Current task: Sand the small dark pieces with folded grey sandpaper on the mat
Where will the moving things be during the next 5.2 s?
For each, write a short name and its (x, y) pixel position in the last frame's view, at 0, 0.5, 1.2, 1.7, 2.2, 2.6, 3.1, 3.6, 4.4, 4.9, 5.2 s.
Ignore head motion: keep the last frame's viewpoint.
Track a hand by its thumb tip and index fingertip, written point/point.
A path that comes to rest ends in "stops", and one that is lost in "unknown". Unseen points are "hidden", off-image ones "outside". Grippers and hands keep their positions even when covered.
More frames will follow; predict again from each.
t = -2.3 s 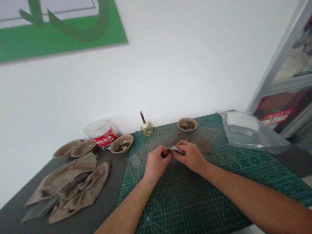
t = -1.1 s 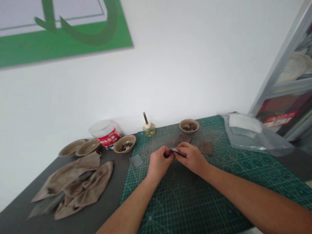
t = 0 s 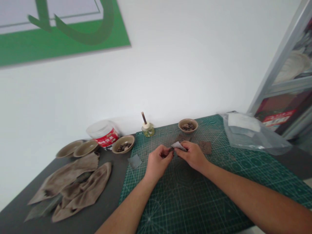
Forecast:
larger grey sandpaper piece: (178, 146) (179, 149) (179, 147) (179, 145) (177, 150) (176, 151) (174, 152) (175, 149) (178, 146) (177, 147) (178, 149)
right hand: (177, 150)/(179, 155) (176, 150)/(175, 154) (177, 148)/(175, 150) (177, 149)/(178, 155) (176, 154)/(173, 154) (175, 155)/(171, 154) (174, 156)/(169, 152) (175, 152)/(173, 153) (177, 151)/(176, 155) stops

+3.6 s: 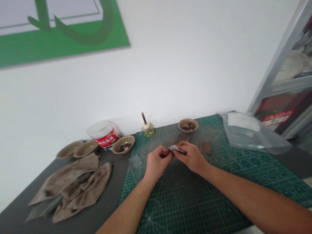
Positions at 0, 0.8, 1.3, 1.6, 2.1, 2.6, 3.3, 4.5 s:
right hand: (175, 152)/(173, 153) (177, 151)/(176, 155) (177, 151)/(177, 155) (177, 153)/(176, 155) (176, 153)/(173, 153) (175, 155)/(173, 155) (178, 150)/(179, 156) (177, 151)/(175, 153)

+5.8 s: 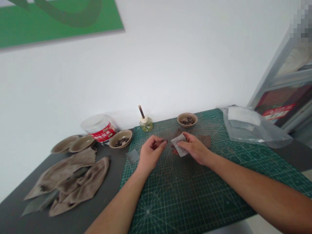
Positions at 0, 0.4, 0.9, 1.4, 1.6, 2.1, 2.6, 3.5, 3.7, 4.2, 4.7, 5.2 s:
larger grey sandpaper piece: (180, 145) (177, 164) (178, 163) (177, 166) (176, 166) (176, 166) (176, 166) (175, 165) (176, 166) (176, 166) (175, 168) (177, 165)
small dark piece: (165, 141) (166, 140) (173, 149) (176, 159) (174, 158) (176, 159) (177, 160) (177, 162) (176, 158) (175, 159) (173, 162) (179, 158)
left hand: (166, 144)/(163, 144) (167, 144)/(167, 142) (173, 149)/(171, 150) (173, 162)/(175, 160) stops
right hand: (177, 144)/(177, 141) (176, 163)/(170, 147) (176, 155)/(175, 151) (182, 166)/(182, 164) (182, 165)/(182, 165) (182, 168)/(182, 168) (183, 169)/(182, 168) (183, 171)/(182, 170) (182, 166)/(182, 165) (182, 165)/(182, 164) (178, 167)/(179, 167) (182, 166)/(182, 166)

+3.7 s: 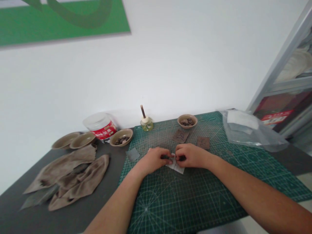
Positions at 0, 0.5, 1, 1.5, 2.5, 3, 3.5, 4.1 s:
larger grey sandpaper piece: (175, 166) (175, 166) (174, 168) (176, 165) (179, 168) (179, 168) (176, 156) (177, 157)
left hand: (171, 163)/(173, 160) (171, 164)/(173, 160) (171, 163)/(172, 160) (171, 164)/(172, 160) (171, 169)/(177, 161) (171, 171)/(176, 162) (169, 163)/(177, 153) (170, 160)/(173, 160)
right hand: (181, 166)/(181, 165) (181, 165)/(181, 164) (177, 167)/(178, 167) (181, 166)/(181, 166) (187, 153)/(184, 149) (189, 156)/(184, 154) stops

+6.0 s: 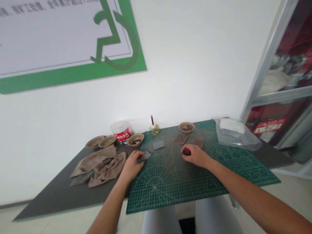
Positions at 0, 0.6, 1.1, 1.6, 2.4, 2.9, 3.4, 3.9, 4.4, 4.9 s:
smaller grey sandpaper piece: (144, 156) (171, 162) (170, 164) (173, 167) (180, 148) (180, 153) (178, 154) (178, 154) stops
small dark piece: hidden (179, 159) (167, 157) (162, 155) (174, 152) (175, 154) (174, 155) (176, 156) stops
left hand: (145, 161)/(146, 155) (170, 162)/(170, 155) (166, 160)/(167, 156) (163, 156)/(163, 151) (174, 154)/(172, 154) (177, 159)/(176, 153) (175, 158)/(175, 153) (177, 160)/(177, 156) (177, 161)/(174, 151) (177, 161)/(175, 151)
right hand: (185, 157)/(183, 154) (179, 165)/(178, 160) (168, 160)/(168, 152) (173, 168)/(171, 157) (180, 149)/(183, 150) (178, 155)/(178, 154) (178, 157)/(176, 155) (178, 157)/(176, 155) stops

